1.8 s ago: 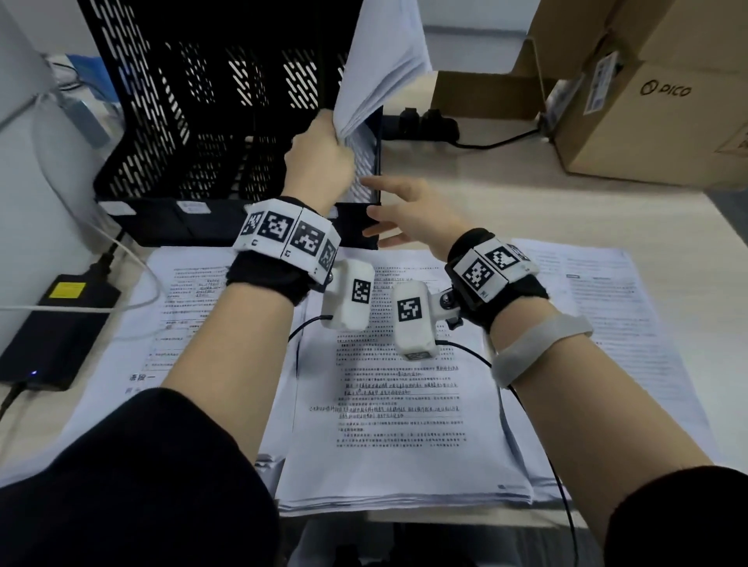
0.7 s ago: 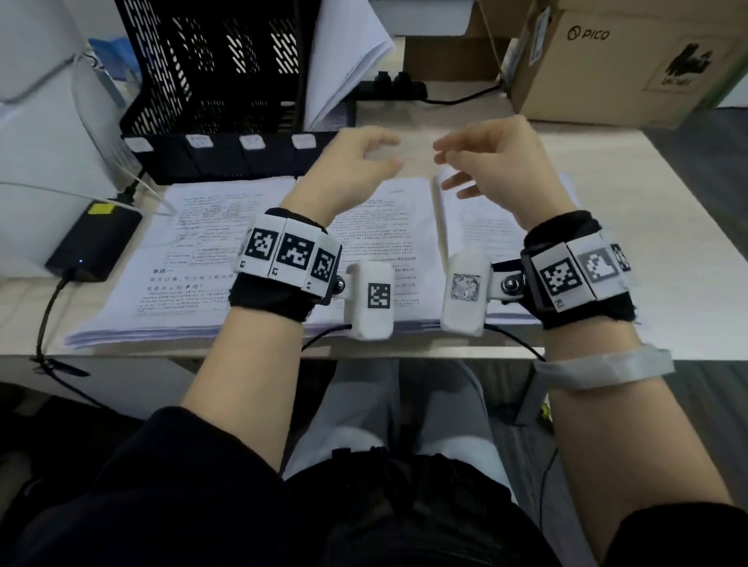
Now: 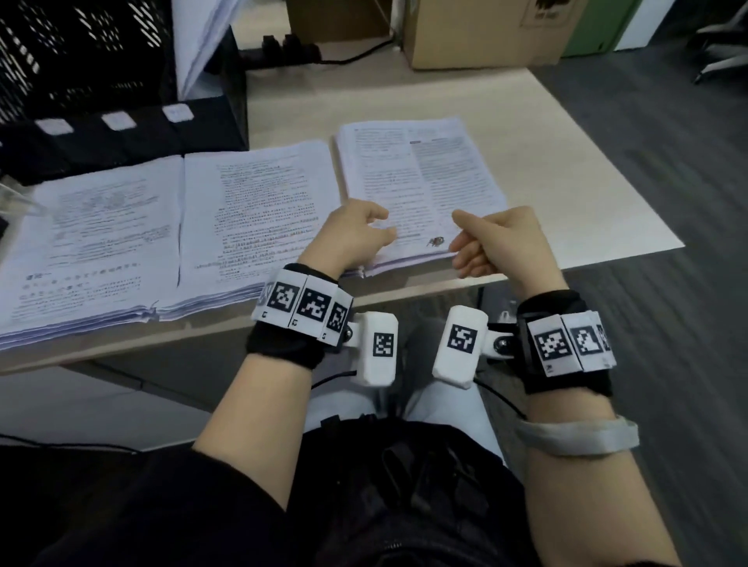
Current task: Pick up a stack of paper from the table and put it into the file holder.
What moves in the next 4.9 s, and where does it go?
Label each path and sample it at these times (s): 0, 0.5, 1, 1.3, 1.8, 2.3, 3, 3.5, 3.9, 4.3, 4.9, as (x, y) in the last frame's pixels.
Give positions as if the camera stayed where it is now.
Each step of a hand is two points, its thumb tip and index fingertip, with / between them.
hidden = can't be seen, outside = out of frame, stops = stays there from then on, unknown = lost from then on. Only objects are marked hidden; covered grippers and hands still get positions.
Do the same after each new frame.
stack of printed paper: (418, 187) (424, 180) (471, 111) (448, 123) (480, 145) (490, 138) (478, 151) (482, 144) (457, 81) (317, 49) (102, 17)
left hand: (397, 227)/(387, 212) (410, 233)/(408, 236) (394, 147)/(357, 122) (343, 66)/(317, 79) (405, 143)/(401, 128) (411, 165)/(409, 146) (415, 166)/(397, 144) (412, 185)/(399, 162) (339, 120)/(315, 113) (188, 97)/(155, 77) outside
right hand: (454, 212)/(452, 249) (463, 223)/(460, 228) (559, 194)/(551, 191) (581, 178)/(590, 177) (563, 198)/(584, 208) (574, 197)/(605, 211) (556, 197)/(567, 210) (562, 198)/(566, 204) (541, 153)/(548, 165) (394, 125)/(394, 119) (173, 65)/(165, 47)

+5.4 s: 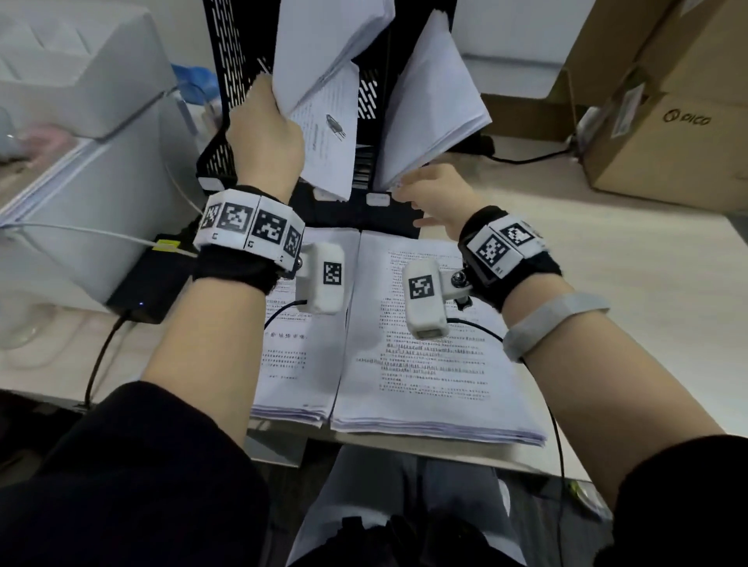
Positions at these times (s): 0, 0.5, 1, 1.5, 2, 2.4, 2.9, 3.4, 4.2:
stack of printed paper: (325, 76) (374, 84) (377, 101) (375, 116) stops
stack of printed paper: (421, 345) (421, 345) (421, 345) (421, 345) (421, 345) (421, 345) (510, 339) (559, 324) (578, 329)
left hand: (268, 122)/(284, 101) (326, 126)/(331, 113) (355, 166)/(345, 124) (398, 201)/(390, 170) (472, 421)/(473, 373) (450, 438)/(471, 420) (566, 409)/(575, 396) (504, 315)/(488, 272) (447, 277)/(453, 287)
right hand: (394, 195)/(394, 184) (407, 198)/(403, 187) (404, 199)/(403, 187) (430, 231)/(425, 221) (510, 331)/(505, 316) (524, 389)/(524, 373) (557, 368)/(527, 375) (669, 385)/(666, 388) (700, 389)/(708, 405)

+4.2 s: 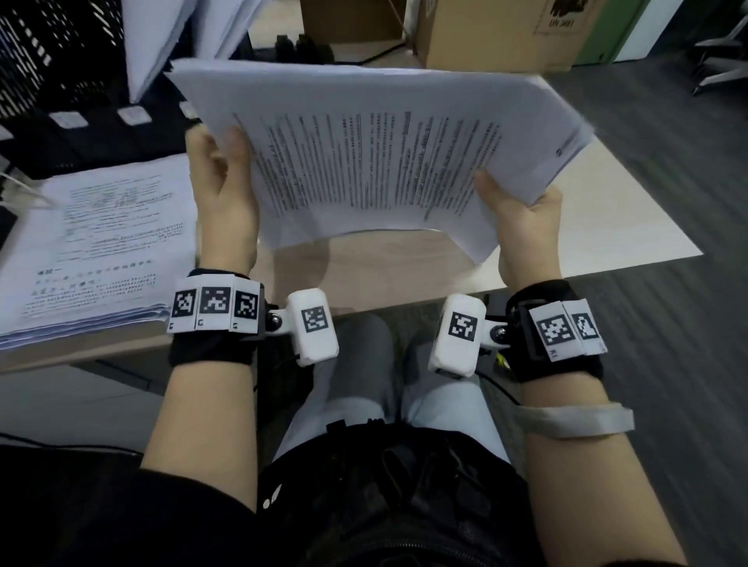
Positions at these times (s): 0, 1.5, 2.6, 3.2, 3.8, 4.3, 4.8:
stack of printed paper: (374, 158) (360, 137) outside outside outside outside outside
left hand: (235, 134)/(244, 143) (257, 204)/(268, 181) outside outside (18, 48)/(23, 43) (61, 61)/(64, 68) (93, 102)/(73, 76)
right hand: (474, 176)/(475, 182) (442, 210)/(438, 206) (152, 30)/(153, 41) (208, 79)/(210, 83) (219, 88)/(208, 97) (218, 88)/(201, 94) (232, 119)/(212, 95)

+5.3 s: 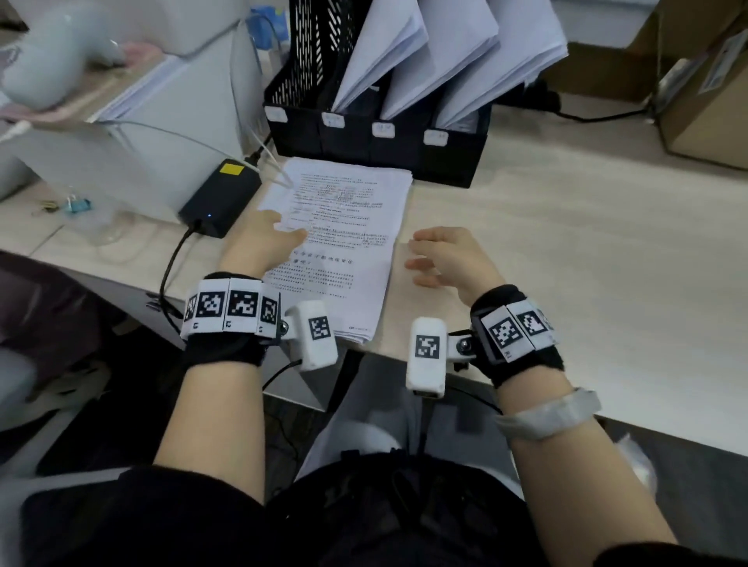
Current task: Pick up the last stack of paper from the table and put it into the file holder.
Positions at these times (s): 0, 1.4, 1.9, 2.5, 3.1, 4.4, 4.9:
stack of printed paper: (327, 243) (515, 293) (568, 236) (567, 246) (562, 235) (488, 134) (362, 35)
left hand: (303, 226)/(277, 214) (450, 314)/(442, 324) (430, 183)/(419, 189) (436, 205)/(430, 207) (451, 243)/(437, 221) (396, 174)/(367, 151) (316, 75)/(318, 71)
right hand: (409, 244)/(411, 238) (558, 335)/(560, 313) (680, 302)/(714, 337) (663, 306)/(649, 320) (628, 316)/(617, 328) (544, 231)/(555, 220) (420, 111)/(417, 99)

